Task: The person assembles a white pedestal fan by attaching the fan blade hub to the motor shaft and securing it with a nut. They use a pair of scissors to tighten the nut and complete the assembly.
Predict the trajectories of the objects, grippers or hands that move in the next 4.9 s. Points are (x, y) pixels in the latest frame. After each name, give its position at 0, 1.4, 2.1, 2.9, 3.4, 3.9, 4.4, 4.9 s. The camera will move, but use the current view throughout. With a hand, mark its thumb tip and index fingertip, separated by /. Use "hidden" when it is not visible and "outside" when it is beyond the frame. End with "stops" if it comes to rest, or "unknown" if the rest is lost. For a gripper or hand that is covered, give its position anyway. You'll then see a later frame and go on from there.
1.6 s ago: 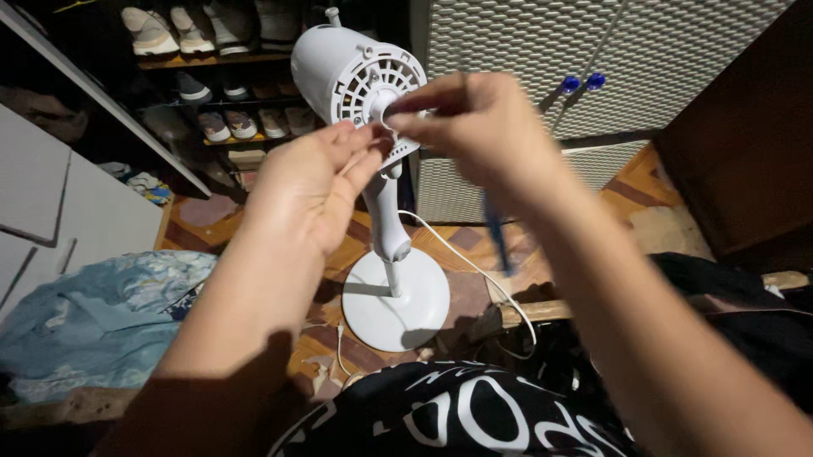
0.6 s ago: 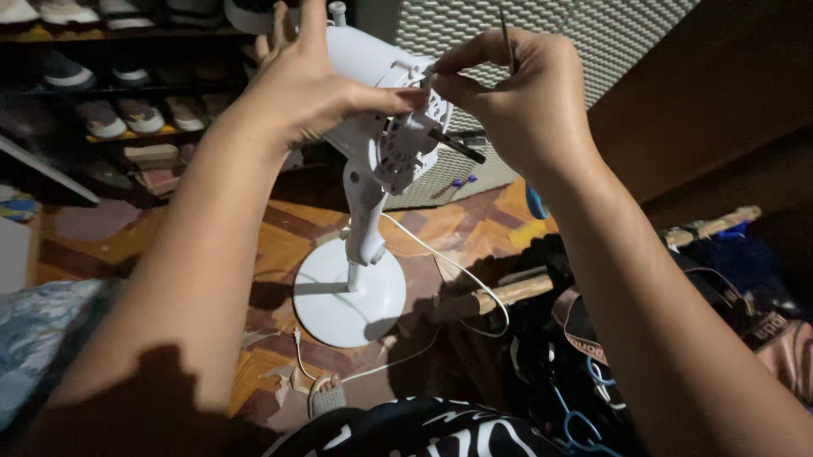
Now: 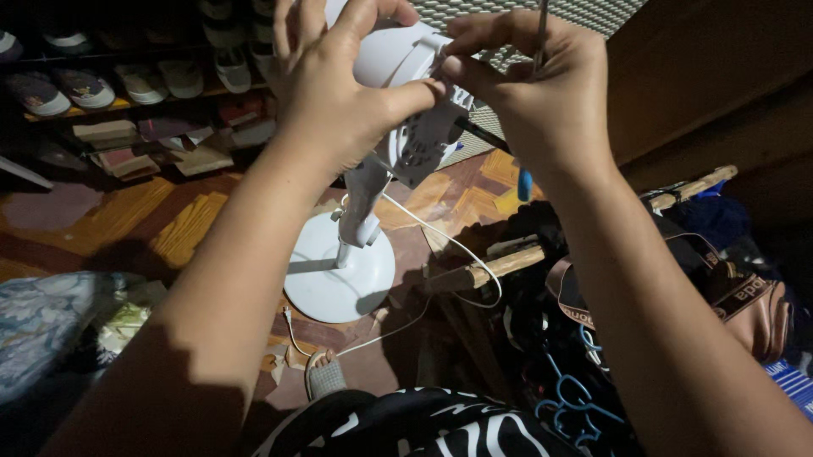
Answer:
white pedestal fan: (362, 188) (380, 193) (386, 194) (380, 192) (397, 187) (410, 179) (430, 185) (434, 196)
blue-handled scissors: (530, 133) (523, 131) (518, 128) (573, 193) (594, 163) (616, 131) (638, 137) (663, 155)
small metal screw: (443, 53) (431, 46) (408, 40) (407, 32) (407, 26) (461, 19) (477, 30) (489, 54)
left hand: (420, 96)/(399, 21) (412, 80)/(397, 46) (405, 66)/(400, 34) (396, 34)/(374, 31) (388, 20)/outside (440, 23)/outside (471, 39)/(458, 18) (482, 63)/(474, 39)
right hand: (444, 63)/(452, 49) (433, 58)/(448, 36) (422, 62)/(429, 37) (488, 73)/(487, 55) (476, 52)/(480, 85) (478, 45)/(490, 20) (505, 57)/(514, 42) (528, 85)/(523, 63)

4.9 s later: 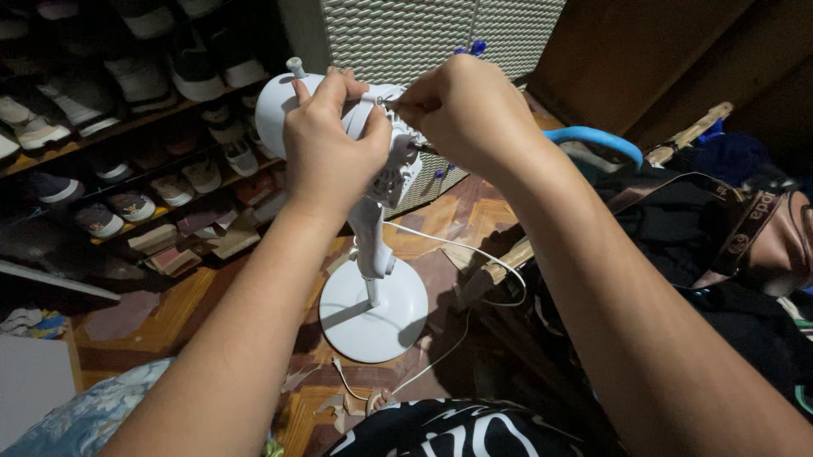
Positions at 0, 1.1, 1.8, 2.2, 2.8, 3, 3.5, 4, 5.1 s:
blue-handled scissors: (544, 133) (543, 152) (548, 138) (546, 114) (547, 146) (557, 158) (556, 139) (554, 142) (557, 150)
small metal screw: (380, 100) (386, 98) (386, 100) (389, 97) (393, 102) (401, 100) (401, 101) (406, 102) (411, 102)
left hand: (374, 109)/(361, 94) (375, 105)/(357, 91) (379, 106)/(360, 95) (384, 104)/(367, 93) (384, 105)/(370, 97) (392, 98)/(374, 95) (396, 102)/(380, 99) (391, 103)/(380, 101) (399, 108)/(383, 102)
right hand: (412, 115)/(405, 99) (416, 114)/(411, 104) (418, 109)/(404, 99) (419, 100)/(404, 89) (418, 122)/(406, 95) (417, 114)/(415, 98) (430, 107)/(429, 98) (418, 111)/(420, 98) (426, 106)/(422, 95)

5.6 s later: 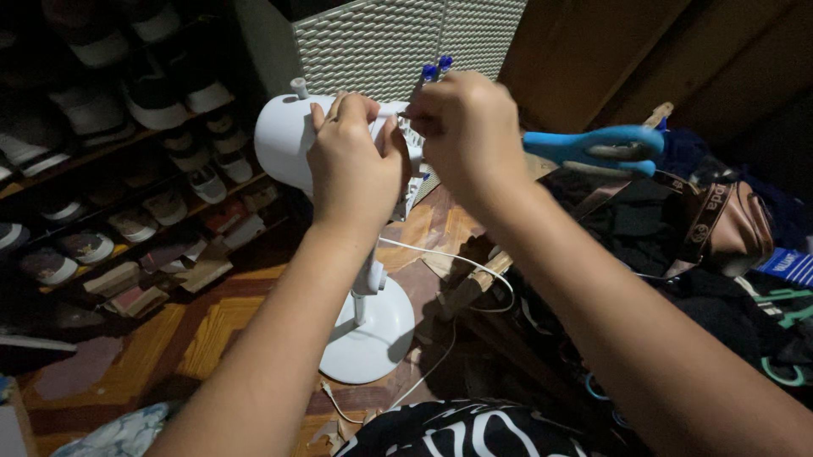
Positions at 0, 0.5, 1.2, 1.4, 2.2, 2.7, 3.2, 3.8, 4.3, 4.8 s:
blue-handled scissors: (540, 143) (526, 173) (557, 132) (540, 129) (555, 145) (535, 145) (540, 148) (536, 131) (531, 139) (544, 120)
left hand: (390, 124)/(376, 116) (390, 117)/(374, 115) (391, 118)/(377, 116) (388, 116)/(371, 115) (383, 125)/(369, 119) (388, 137)/(367, 113) (389, 143)/(359, 103) (373, 137)/(354, 82) (386, 147)/(365, 108) (390, 145)/(371, 121)
right hand: (422, 122)/(412, 106) (416, 130)/(411, 121) (430, 124)/(420, 105) (430, 128)/(418, 118) (421, 130)/(413, 113) (421, 132)/(405, 115) (409, 129)/(404, 116) (413, 124)/(406, 119) (409, 131)/(403, 121) (420, 128)/(405, 112)

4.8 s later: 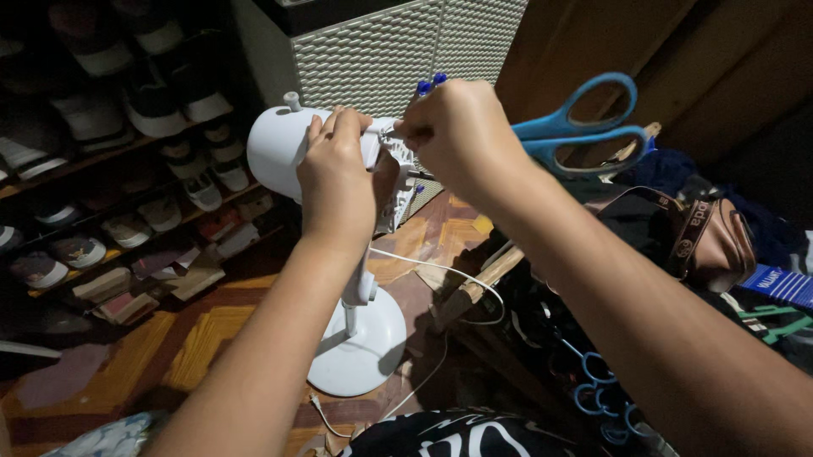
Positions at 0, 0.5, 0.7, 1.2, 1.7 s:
white pedestal fan: (360, 251) (359, 256) (349, 257) (341, 274) (309, 295)
blue-handled scissors: (531, 135) (521, 160) (511, 177) (481, 199) (431, 244)
left hand: (384, 153)/(367, 130) (380, 152)/(363, 131) (370, 147)/(353, 128) (328, 146)/(313, 141) (224, 175)/(214, 157)
right hand: (413, 137)/(400, 122) (406, 155)/(386, 139) (396, 144)/(380, 124) (357, 165)/(347, 146) (343, 171)/(328, 164)

